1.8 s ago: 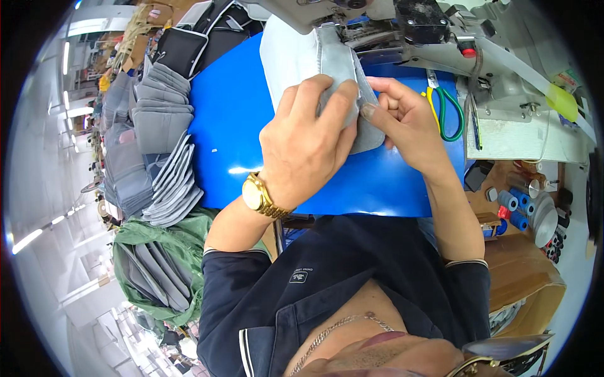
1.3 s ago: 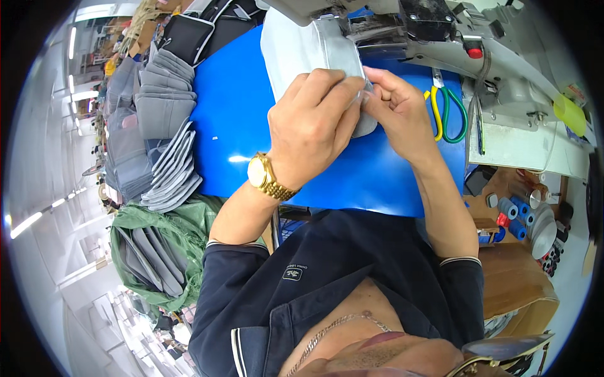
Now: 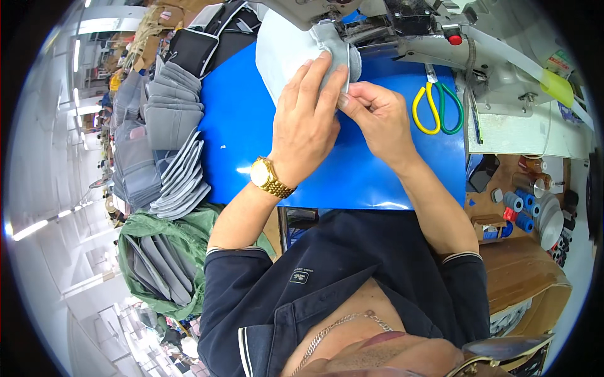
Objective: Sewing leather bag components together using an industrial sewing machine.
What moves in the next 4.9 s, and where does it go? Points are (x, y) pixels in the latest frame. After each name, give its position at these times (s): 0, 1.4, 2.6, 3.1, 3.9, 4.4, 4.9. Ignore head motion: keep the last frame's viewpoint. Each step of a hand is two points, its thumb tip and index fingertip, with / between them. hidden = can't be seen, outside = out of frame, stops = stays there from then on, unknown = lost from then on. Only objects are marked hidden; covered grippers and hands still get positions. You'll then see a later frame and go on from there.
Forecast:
light gray inside-out fabric pouch: (297, 52) (281, 62) (328, 124) (322, 86) (315, 71) (307, 69) (294, 78)
left hand: (336, 111)/(346, 70) (346, 59)/(348, 47) (307, 33)/(316, 46) (341, 136)/(360, 98) (347, 83)/(356, 67) (322, 100)/(312, 91) (329, 105)/(348, 67)
right hand: (338, 99)/(336, 100) (341, 68)/(339, 84) (352, 87)/(363, 102) (351, 104)/(370, 121) (359, 69)/(359, 86) (368, 103)/(363, 104) (342, 94)/(329, 95)

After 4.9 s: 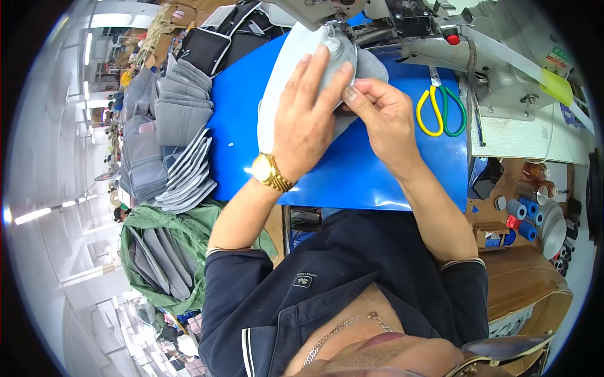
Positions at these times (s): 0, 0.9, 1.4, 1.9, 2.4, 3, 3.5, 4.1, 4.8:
light gray inside-out fabric pouch: (302, 75) (309, 67) (296, 61) (289, 81) (321, 116) (349, 146) (357, 132) (346, 122) (338, 92)
left hand: (335, 103)/(352, 65) (340, 102)/(355, 77) (348, 75)/(359, 56) (357, 55)/(351, 50) (342, 55)/(334, 31) (330, 36)/(333, 40) (348, 92)/(331, 57) (363, 195)/(384, 163) (355, 138)/(371, 115)
right hand: (346, 91)/(335, 93) (335, 101)/(339, 119) (343, 82)/(339, 102) (348, 71)/(343, 92) (348, 72)/(351, 90) (361, 73)/(368, 87) (365, 84)/(382, 97) (374, 174)/(389, 184) (370, 128)/(381, 143)

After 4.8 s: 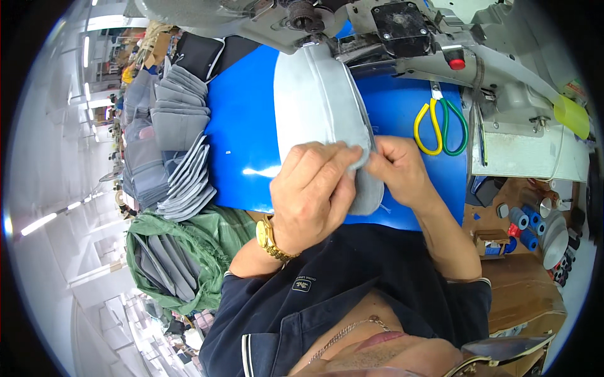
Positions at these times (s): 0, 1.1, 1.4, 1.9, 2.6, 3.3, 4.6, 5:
light gray inside-out fabric pouch: (323, 118) (305, 82) (305, 82) (307, 79) (291, 79) (285, 77) (306, 129) (307, 102)
left hand: (341, 172)/(355, 150) (296, 112)/(292, 110) (296, 118)/(284, 109) (333, 118)/(299, 85) (313, 117)/(325, 95) (334, 93)/(339, 73) (330, 179)/(331, 144) (334, 132)/(340, 114)
right hand: (359, 155)/(372, 169) (331, 119)/(326, 106) (334, 108)/(327, 106) (343, 128)/(351, 130) (326, 113)/(339, 125) (332, 93)/(326, 114) (346, 143)/(358, 163) (351, 109)/(363, 131)

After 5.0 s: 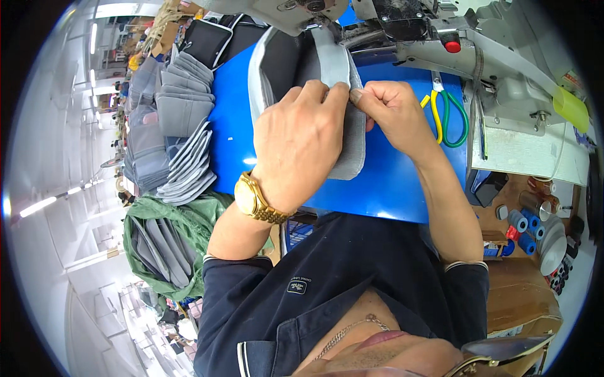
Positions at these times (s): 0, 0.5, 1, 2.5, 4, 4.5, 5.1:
light gray inside-out fabric pouch: (310, 83) (305, 69) (300, 57) (290, 66) (338, 153) (344, 146) (344, 135)
left hand: (334, 112)/(341, 94) (327, 98)/(332, 83) (334, 83)/(341, 66) (318, 83)/(329, 56) (334, 57)/(321, 60) (333, 41)/(317, 47) (336, 53)/(314, 41)
right hand: (353, 93)/(363, 116) (348, 110)/(365, 127) (349, 81)/(366, 99) (328, 79)/(317, 96) (356, 78)/(363, 94) (357, 75)/(364, 97) (357, 80)/(367, 98)

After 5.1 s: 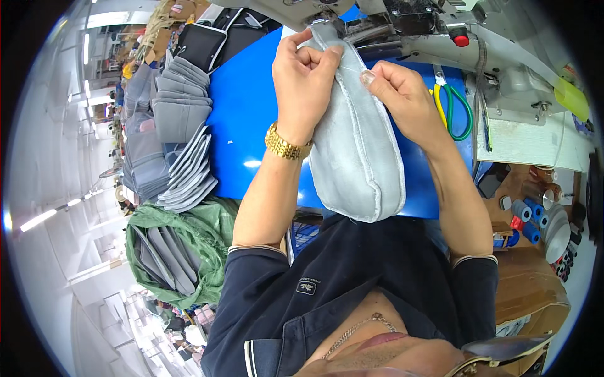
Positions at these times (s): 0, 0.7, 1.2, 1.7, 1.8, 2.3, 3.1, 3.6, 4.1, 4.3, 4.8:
light gray inside-out fabric pouch: (351, 132) (349, 116) (338, 98) (323, 63) (325, 60) (330, 44) (321, 30) (316, 35) (295, 75) (285, 77) (252, 78)
left hand: (340, 49)/(316, 38) (335, 41)/(315, 32) (358, 105)/(354, 80) (329, 40)/(331, 28) (328, 37)/(330, 26) (333, 40)/(337, 30) (344, 62)/(342, 38) (345, 68)/(352, 45) (290, 141)/(281, 123) (272, 145)/(261, 129) (217, 156)/(222, 145)
right hand: (363, 75)/(373, 94) (408, 72)/(403, 60) (371, 85)/(362, 72) (469, 89)/(459, 70) (538, 102)/(531, 79) unknown

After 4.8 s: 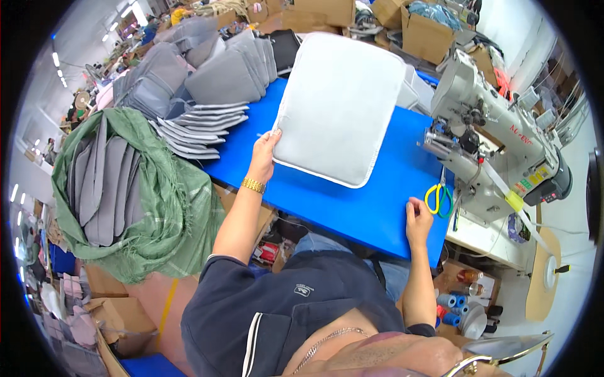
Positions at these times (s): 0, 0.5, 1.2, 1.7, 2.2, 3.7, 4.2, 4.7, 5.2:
light gray inside-out fabric pouch: (338, 108) (331, 150) (387, 78) (423, 91) (423, 91) (423, 91) hidden hidden hidden
gray fabric panel with pocket: hidden hidden hidden hidden hidden (107, 160) (336, 172) (340, 196) (355, 181)
left hand: (279, 131)/(284, 128) (281, 160)/(287, 159) (336, 54)/(338, 48) (379, 164)/(379, 154) (281, 168)/(278, 160) (111, 212)/(104, 202) (323, 205)/(332, 195) (319, 159)/(314, 148) (318, 165)/(310, 151)
right hand: (409, 203)/(411, 200) (414, 204)/(415, 202) (412, 208)/(412, 207) (413, 210)/(413, 209) (412, 207)/(413, 203) (411, 207)/(412, 205) (410, 209)/(411, 206) (410, 207)/(412, 204) (384, 203)/(394, 192)

